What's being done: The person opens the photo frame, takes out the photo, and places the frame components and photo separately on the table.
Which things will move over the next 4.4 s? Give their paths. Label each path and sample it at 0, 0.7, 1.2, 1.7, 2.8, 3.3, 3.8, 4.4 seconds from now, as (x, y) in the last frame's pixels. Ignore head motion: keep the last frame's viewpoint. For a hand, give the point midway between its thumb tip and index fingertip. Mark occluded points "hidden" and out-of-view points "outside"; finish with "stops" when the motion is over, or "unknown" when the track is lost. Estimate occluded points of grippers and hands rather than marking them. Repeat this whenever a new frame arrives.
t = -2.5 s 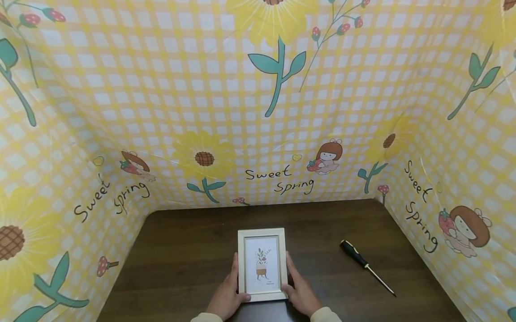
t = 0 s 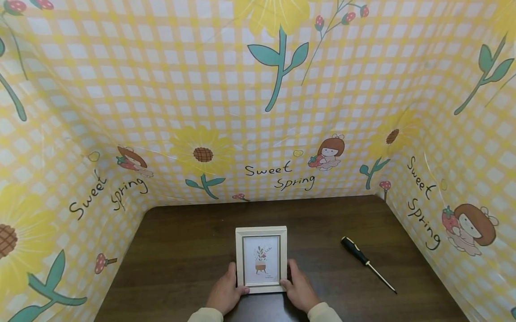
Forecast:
white photo frame: (261, 259) (261, 260) (261, 263) (261, 268) (259, 269) (257, 270) (253, 272) (250, 275)
left hand: (236, 278) (236, 276) (236, 274) (236, 276) (237, 277) (235, 271) (233, 267) (235, 264)
right hand: (272, 270) (272, 270) (272, 271) (271, 269) (268, 277) (264, 285) (260, 298) (251, 311)

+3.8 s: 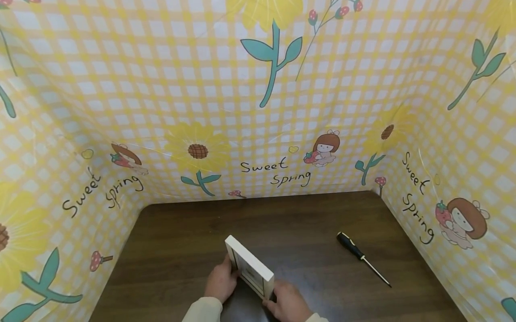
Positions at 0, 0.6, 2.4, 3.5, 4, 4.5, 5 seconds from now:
right hand: (256, 294) (247, 306) (238, 310) (234, 308) (234, 303) (234, 300) (242, 309)

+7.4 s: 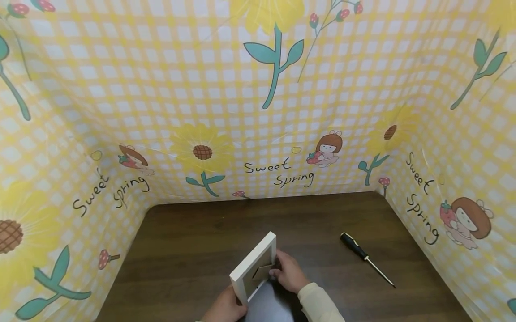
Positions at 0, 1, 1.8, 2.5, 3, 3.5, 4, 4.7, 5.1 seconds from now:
left hand: (239, 296) (234, 287) (234, 283) (232, 281) (232, 278) (232, 279) (229, 276) stops
right hand: (261, 263) (263, 268) (262, 268) (263, 270) (265, 271) stops

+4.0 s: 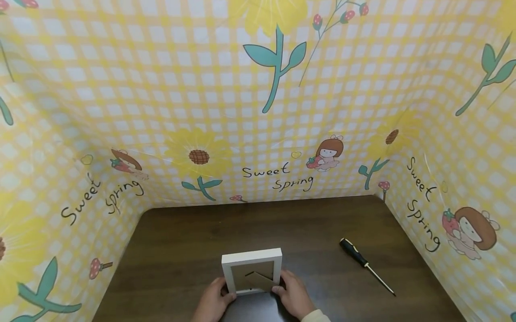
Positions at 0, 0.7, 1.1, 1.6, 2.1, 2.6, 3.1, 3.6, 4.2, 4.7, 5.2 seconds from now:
white photo frame: (252, 271) (252, 271) (252, 265) (251, 261) (251, 258) (251, 257) (253, 256) (253, 259) (253, 260) (255, 263) (255, 265)
left hand: (227, 284) (225, 289) (224, 288) (223, 286) (224, 285) (225, 285) (225, 287) (225, 290) (226, 293) (227, 297) (227, 298)

